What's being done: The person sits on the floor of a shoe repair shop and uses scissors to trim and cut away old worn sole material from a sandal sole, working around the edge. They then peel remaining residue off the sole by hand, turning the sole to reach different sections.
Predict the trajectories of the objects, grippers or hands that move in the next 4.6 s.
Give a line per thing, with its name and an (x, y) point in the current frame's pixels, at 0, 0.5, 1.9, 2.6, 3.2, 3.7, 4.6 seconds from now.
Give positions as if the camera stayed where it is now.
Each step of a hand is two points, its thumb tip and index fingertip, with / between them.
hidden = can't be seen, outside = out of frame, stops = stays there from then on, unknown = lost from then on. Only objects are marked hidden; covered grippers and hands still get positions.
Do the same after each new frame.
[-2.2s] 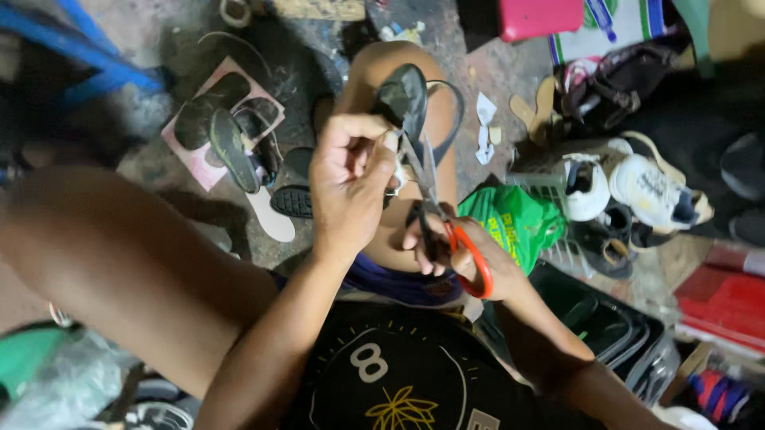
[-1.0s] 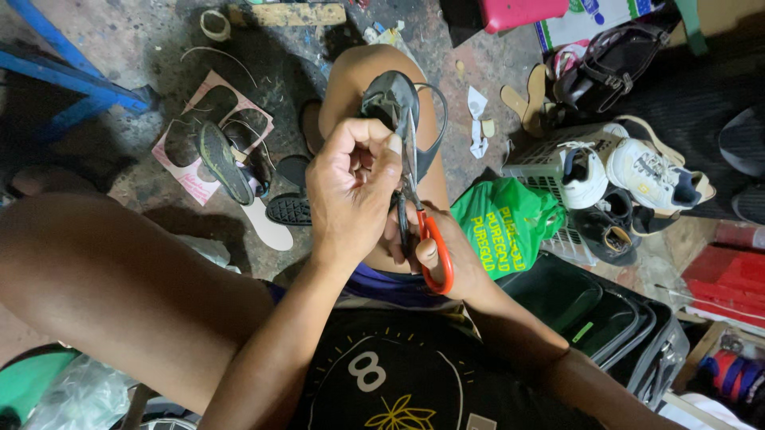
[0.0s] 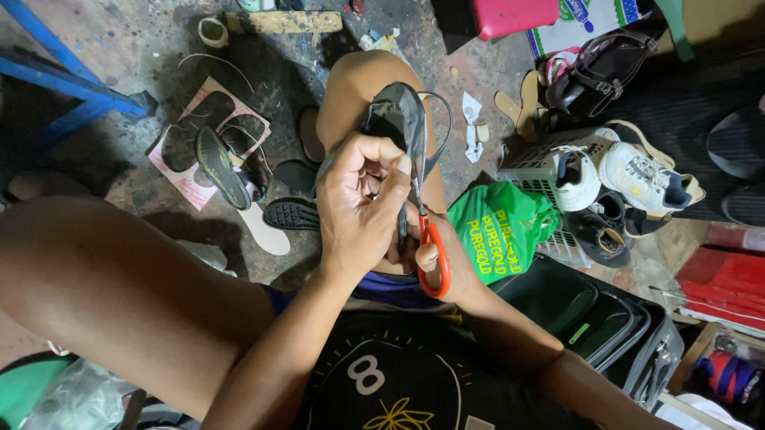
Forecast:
orange and black handled scissors: (421, 209) (420, 203) (436, 196) (433, 204) (478, 163) (439, 156) (433, 237)
black sandal with worn sole: (394, 125) (391, 123) (394, 126) (393, 119) (380, 151) (383, 140) (387, 142)
left hand: (407, 159)/(400, 160) (404, 167)/(396, 168) (414, 177)/(404, 176) (400, 148)/(391, 145) (364, 165)/(358, 165) (394, 162)/(369, 147) (398, 175)/(383, 149)
right hand: (437, 256)/(383, 223) (430, 246)/(405, 236) (446, 241)/(435, 250) (449, 246)/(434, 248) (413, 216)/(423, 180) (390, 183)/(392, 163) (464, 276)/(413, 280)

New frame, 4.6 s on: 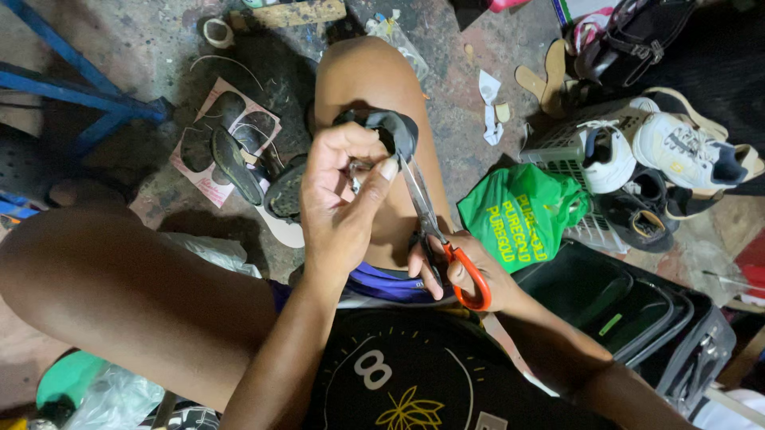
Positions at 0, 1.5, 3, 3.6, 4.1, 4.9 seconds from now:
orange and black handled scissors: (433, 229) (436, 226) (458, 223) (458, 227) stops
black sandal with worn sole: (377, 134) (365, 143) (347, 170) (338, 176) (320, 177) (328, 165)
left hand: (390, 168)/(372, 141) (401, 186)/(385, 161) (414, 203)/(406, 184) (410, 196)/(391, 181) (393, 160)/(367, 141) (412, 200)/(403, 196)
right hand: (460, 271)/(417, 273) (445, 250)/(430, 272) (477, 249)/(471, 267) (493, 264)/(466, 274) (479, 263)/(467, 273) (469, 260)/(453, 276)

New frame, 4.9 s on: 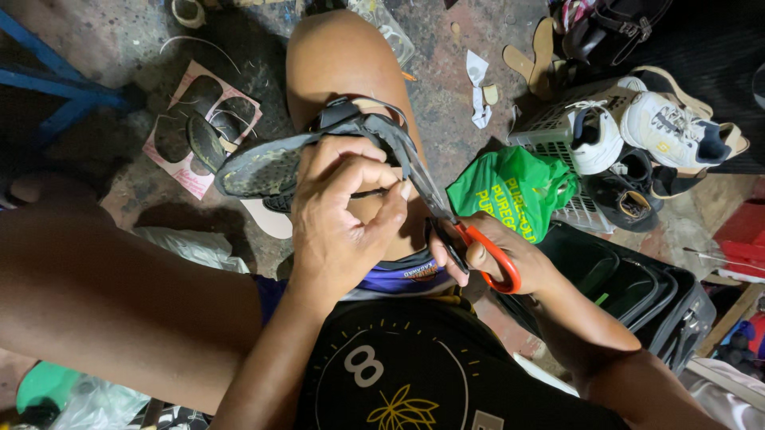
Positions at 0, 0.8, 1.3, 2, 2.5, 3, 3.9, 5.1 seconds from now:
orange and black handled scissors: (445, 215) (446, 208) (444, 209) (446, 208) (446, 207) (449, 200) (447, 201) (451, 225)
black sandal with worn sole: (313, 153) (312, 151) (310, 150) (312, 149) (314, 151) (317, 150) (304, 141) (312, 87)
left hand: (403, 187)/(393, 183) (413, 193)/(400, 185) (414, 197)/(399, 187) (413, 209)/(401, 198) (411, 213)/(399, 204) (414, 219)/(402, 208) (350, 154)/(335, 141) (411, 203)/(384, 114)
right hand: (462, 247)/(446, 262) (485, 240)/(447, 252) (462, 249)/(466, 260) (467, 257)/(485, 260) (471, 234)/(471, 249) (463, 226)/(479, 242) (473, 233)/(461, 247) (485, 267)/(453, 275)

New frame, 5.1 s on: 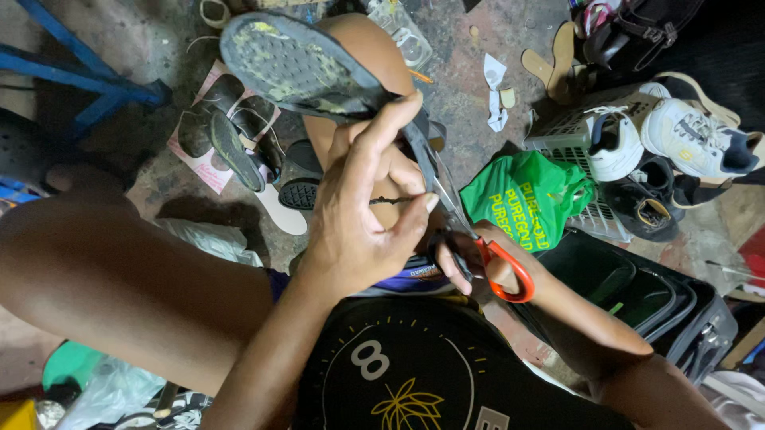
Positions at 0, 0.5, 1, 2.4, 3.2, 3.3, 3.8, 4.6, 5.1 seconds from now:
orange and black handled scissors: (461, 227) (453, 219) (450, 212) (454, 196) (460, 177) (465, 191) (471, 134) (514, 38) (396, 117)
black sandal with worn sole: (329, 86) (335, 90) (331, 88) (337, 95) (333, 101) (332, 107) (337, 103) (346, 83) (242, 139)
thin dark strip of trimmed sole: (397, 199) (401, 197) (399, 197) (404, 203) (400, 203) (397, 202) (389, 201) (233, 247) hidden
left hand: (422, 202)/(398, 114) (428, 192)/(392, 93) (432, 191)/(376, 94) (430, 201)/(397, 95) (420, 204)/(389, 99) (415, 203)/(380, 96) (407, 202)/(389, 109) (254, 239)/(232, 202) (268, 150)/(260, 144)
right hand: (495, 270)/(463, 277) (483, 260)/(451, 259) (479, 251)/(453, 252) (482, 229)/(469, 235) (470, 219)/(488, 225) (489, 235)/(482, 228) (441, 154)/(459, 135) (450, 116)/(464, 105) (357, 166)/(372, 157)

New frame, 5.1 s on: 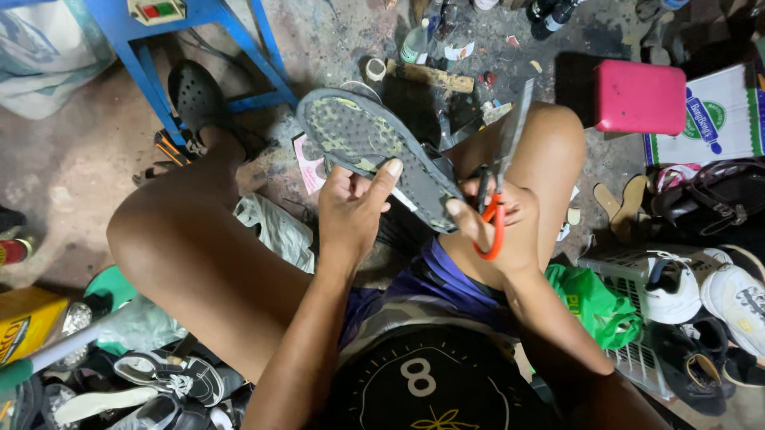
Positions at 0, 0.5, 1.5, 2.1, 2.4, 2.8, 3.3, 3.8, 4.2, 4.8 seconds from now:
orange and black handled scissors: (500, 182) (499, 157) (552, 128) (411, 117) (383, 114) (383, 114) (383, 114) hidden hidden hidden
black sandal with worn sole: (377, 153) (389, 147) (242, 73) (276, 64) (285, 91) (315, 70) outside outside outside outside
left hand: (393, 168)/(383, 163) (387, 176)/(384, 170) (266, 114)/(247, 78) (299, 96)/(274, 76) (302, 132)/(282, 110) (319, 109)/(304, 94) (318, 0)/outside (335, 40)/outside (345, 36)/outside (357, 54)/outside
right hand: (455, 206)/(469, 204) (464, 188)/(463, 188) (526, 149)/(530, 148) (382, 111)/(398, 134) (375, 127)/(380, 123) (380, 67)/(375, 74) outside (372, 49)/(391, 4) (370, 52)/(372, 21) (376, 40)/(380, 11)

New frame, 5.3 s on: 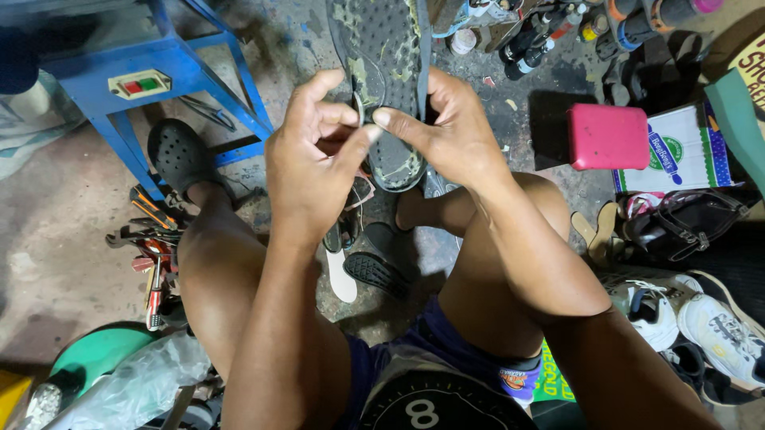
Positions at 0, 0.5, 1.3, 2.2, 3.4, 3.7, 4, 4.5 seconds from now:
black sandal with worn sole: (382, 78) (379, 79) (387, 88) (373, 98) (367, 102) (391, 113) (384, 134) (384, 148)
left hand: (370, 134)/(337, 81) (363, 126)/(338, 95) (348, 112)/(343, 109) (339, 113)/(330, 109) (319, 103)/(313, 97) (346, 116)/(339, 112) (343, 109)/(336, 105) (363, 123)/(348, 101)
right hand: (380, 120)/(380, 96) (375, 127)/(375, 97) (374, 110)/(376, 92) (362, 116)/(367, 102) (354, 114)/(360, 97) (368, 109)/(387, 78) (368, 106)/(383, 90) (369, 121)/(375, 107)

